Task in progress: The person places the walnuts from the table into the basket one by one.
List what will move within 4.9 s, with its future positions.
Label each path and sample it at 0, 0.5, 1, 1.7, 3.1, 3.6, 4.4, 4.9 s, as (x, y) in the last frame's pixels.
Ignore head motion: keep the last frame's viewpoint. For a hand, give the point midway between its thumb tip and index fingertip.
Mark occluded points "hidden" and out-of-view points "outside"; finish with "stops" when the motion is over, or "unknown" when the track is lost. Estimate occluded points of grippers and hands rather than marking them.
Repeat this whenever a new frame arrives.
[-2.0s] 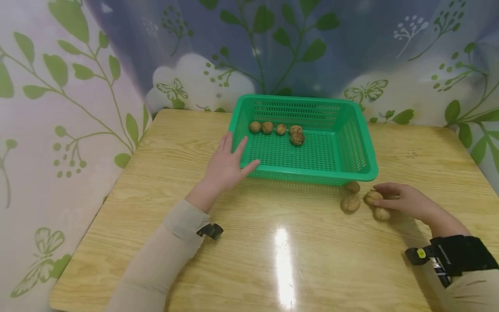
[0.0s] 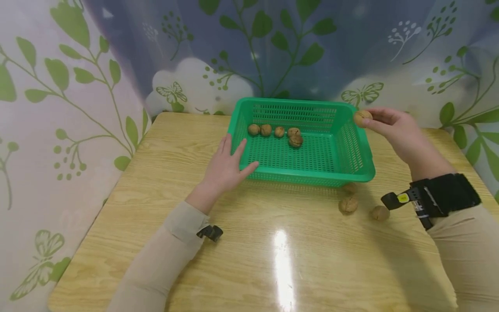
brown walnut: (363, 118) (338, 96) (319, 100) (310, 123) (314, 133) stops
right hand: (356, 117) (330, 99) (314, 101) (306, 123) (348, 110) (375, 151) (348, 183) (352, 183)

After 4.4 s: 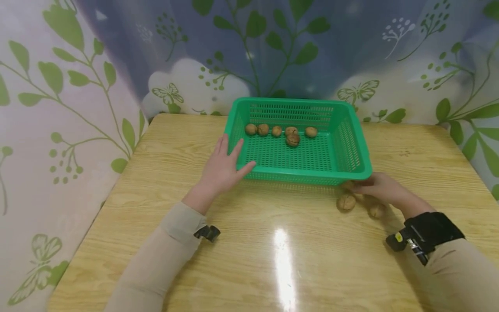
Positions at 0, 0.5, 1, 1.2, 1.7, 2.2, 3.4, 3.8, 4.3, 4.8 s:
small brown walnut: (348, 185) (353, 187) (380, 169) (386, 161) (363, 135) (312, 112) (262, 136) (264, 147) stops
right hand: (345, 181) (349, 181) (376, 167) (382, 160) (358, 135) (311, 114) (262, 134) (268, 122) (315, 126) (366, 149)

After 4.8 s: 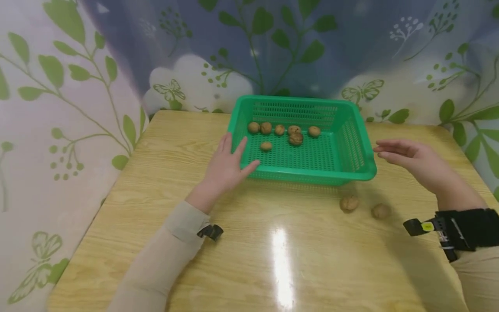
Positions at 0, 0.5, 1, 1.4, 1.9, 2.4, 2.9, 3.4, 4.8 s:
large brown walnut: (349, 203) (349, 203) (349, 203) (350, 203) (361, 193) (384, 186) (383, 149) (341, 102) (284, 141)
right hand: (371, 150) (363, 186) (349, 197) (347, 198) (358, 190) (382, 181) (382, 148) (339, 104) (287, 124)

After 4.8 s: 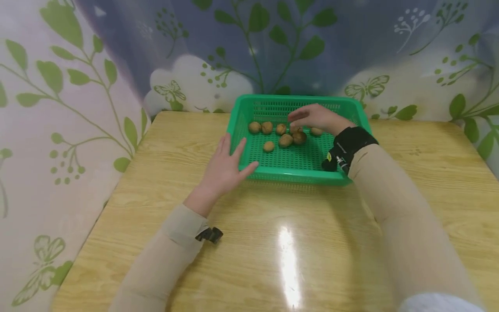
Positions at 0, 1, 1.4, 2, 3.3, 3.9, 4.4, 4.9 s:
light brown walnut: (385, 215) (385, 215) (385, 215) (385, 215) (382, 211) (389, 172) (361, 123) (312, 98)
right hand: (288, 123) (354, 138) (376, 163) (383, 201) (376, 204) (384, 169) (354, 124) (309, 102)

